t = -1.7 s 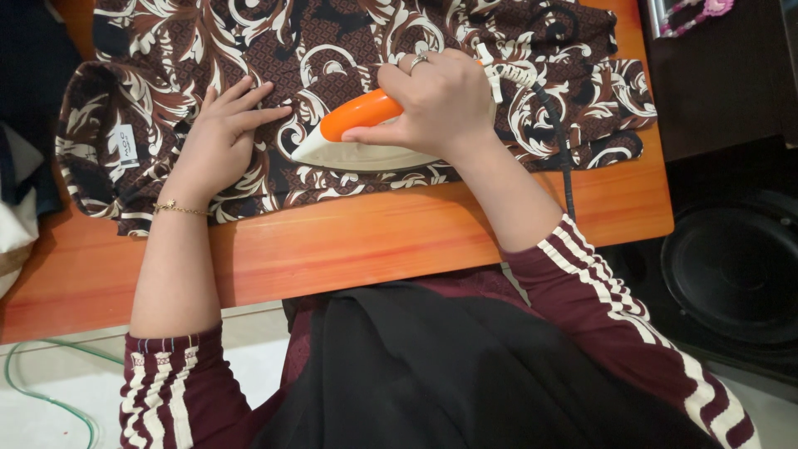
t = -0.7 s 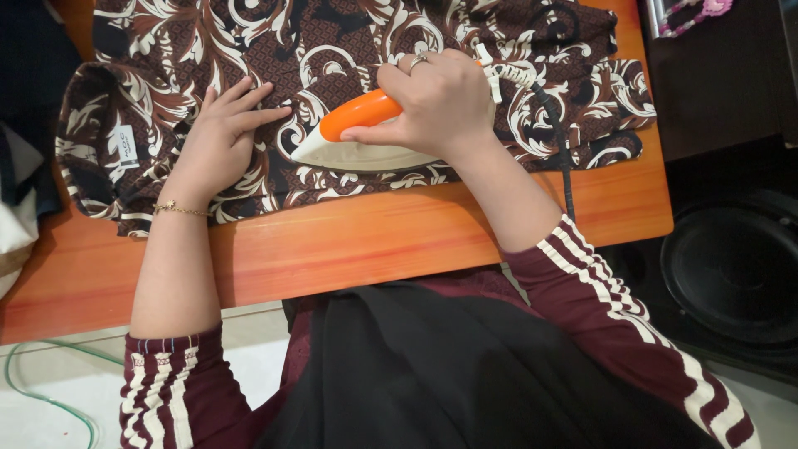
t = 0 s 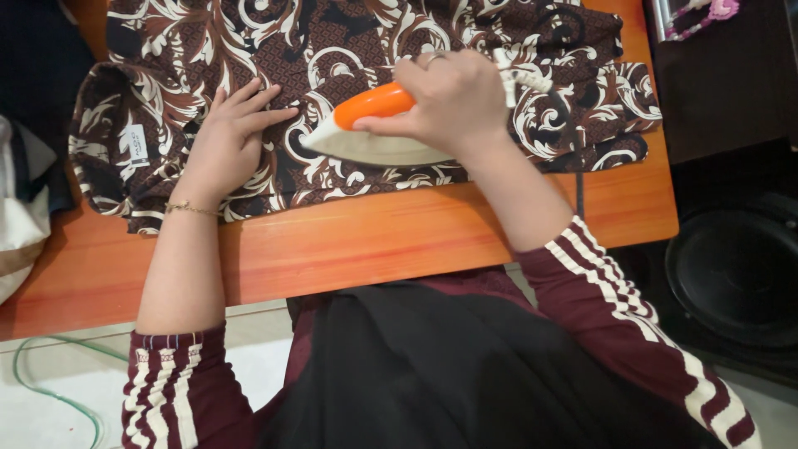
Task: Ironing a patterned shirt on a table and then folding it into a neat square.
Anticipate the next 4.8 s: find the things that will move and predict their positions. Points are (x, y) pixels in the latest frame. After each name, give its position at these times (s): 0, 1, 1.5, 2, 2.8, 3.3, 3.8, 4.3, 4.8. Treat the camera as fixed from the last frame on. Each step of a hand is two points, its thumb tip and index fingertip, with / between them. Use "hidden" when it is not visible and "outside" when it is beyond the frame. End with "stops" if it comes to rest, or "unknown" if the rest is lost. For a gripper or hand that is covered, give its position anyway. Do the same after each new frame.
orange and white clothes iron: (407, 120) (462, 120) (461, 124) stops
left hand: (248, 131)/(295, 113) (350, 113)/(359, 79) (356, 113)/(366, 84) (357, 117)/(368, 88) stops
right hand: (352, 123)/(421, 95) (412, 113)/(484, 97) (409, 128)/(480, 99) (411, 149)/(480, 109) (625, 174)/(524, 93) (698, 379)/(689, 433) outside (566, 337)/(621, 272) (488, 297)/(507, 249)

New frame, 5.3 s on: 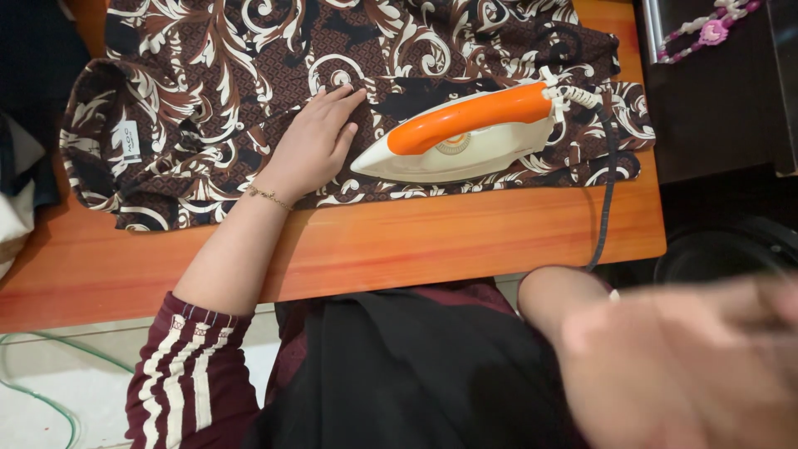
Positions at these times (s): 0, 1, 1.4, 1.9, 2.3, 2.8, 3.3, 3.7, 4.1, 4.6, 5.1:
right hand: (464, 233)/(465, 207) (405, 116)/(465, 125) (405, 118)/(464, 122) (406, 114)/(466, 123) (407, 112)/(464, 123) (402, 113)/(455, 111) (407, 114)/(463, 121) (411, 109)/(463, 119) (411, 108)/(464, 121) (409, 109)/(462, 118) (404, 113)/(451, 89)

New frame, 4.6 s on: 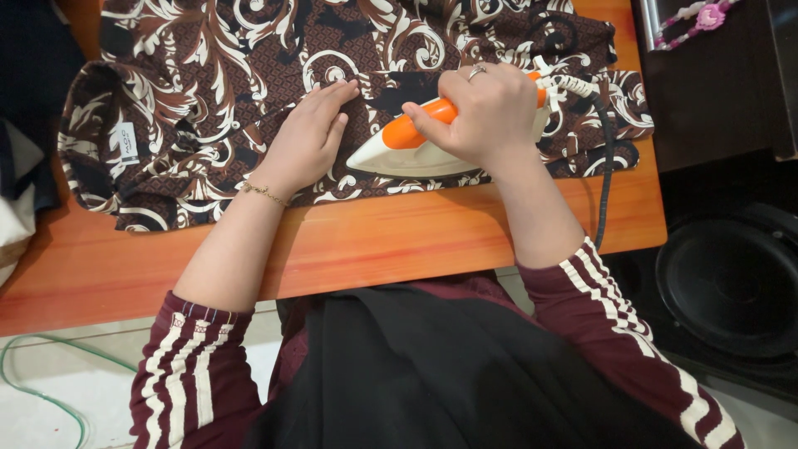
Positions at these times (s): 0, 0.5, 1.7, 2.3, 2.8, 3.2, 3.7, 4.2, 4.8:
orange and white clothes iron: (451, 128) (451, 129) (451, 128) (453, 125) (445, 129) (442, 133) (448, 130) (452, 116) (446, 97)
left hand: (343, 116)/(355, 86) (344, 117)/(356, 87) (339, 110)/(352, 80) (341, 104)/(349, 73) (343, 104)/(350, 72) (339, 100)/(347, 70) (331, 95)/(339, 67) stops
right hand: (406, 101)/(460, 110) (400, 105)/(447, 79) (420, 96)/(469, 105) (426, 97)/(471, 105) (423, 97)/(464, 104) (424, 101)/(463, 104) (435, 92)/(466, 99) (441, 68)/(470, 81) (443, 38)/(475, 66)

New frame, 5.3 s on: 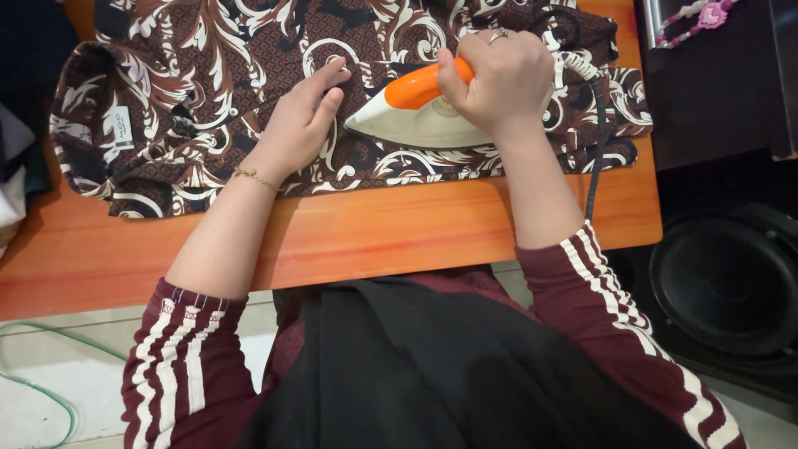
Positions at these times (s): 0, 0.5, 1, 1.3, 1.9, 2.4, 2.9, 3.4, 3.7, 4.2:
orange and white clothes iron: (450, 101) (449, 97) (447, 93) (448, 111) (448, 108) (446, 109) (445, 109) (450, 106) (517, 106) (523, 91)
left hand: (337, 92)/(342, 59) (338, 94)/(344, 62) (341, 95)/(345, 63) (341, 97)/(344, 62) (342, 98)/(344, 63) (343, 98)/(345, 64) (344, 98)/(346, 64) (347, 111)/(350, 72) (363, 131)/(360, 81) (363, 133)/(355, 79)
right hand: (446, 50)/(474, 69) (442, 44)/(472, 65) (442, 38)/(470, 66) (438, 64)/(467, 77) (438, 64)/(463, 72) (435, 58)/(468, 76) (437, 59)/(464, 77) (444, 47)/(466, 71) (524, 46)/(541, 75) (532, 29)/(551, 59)

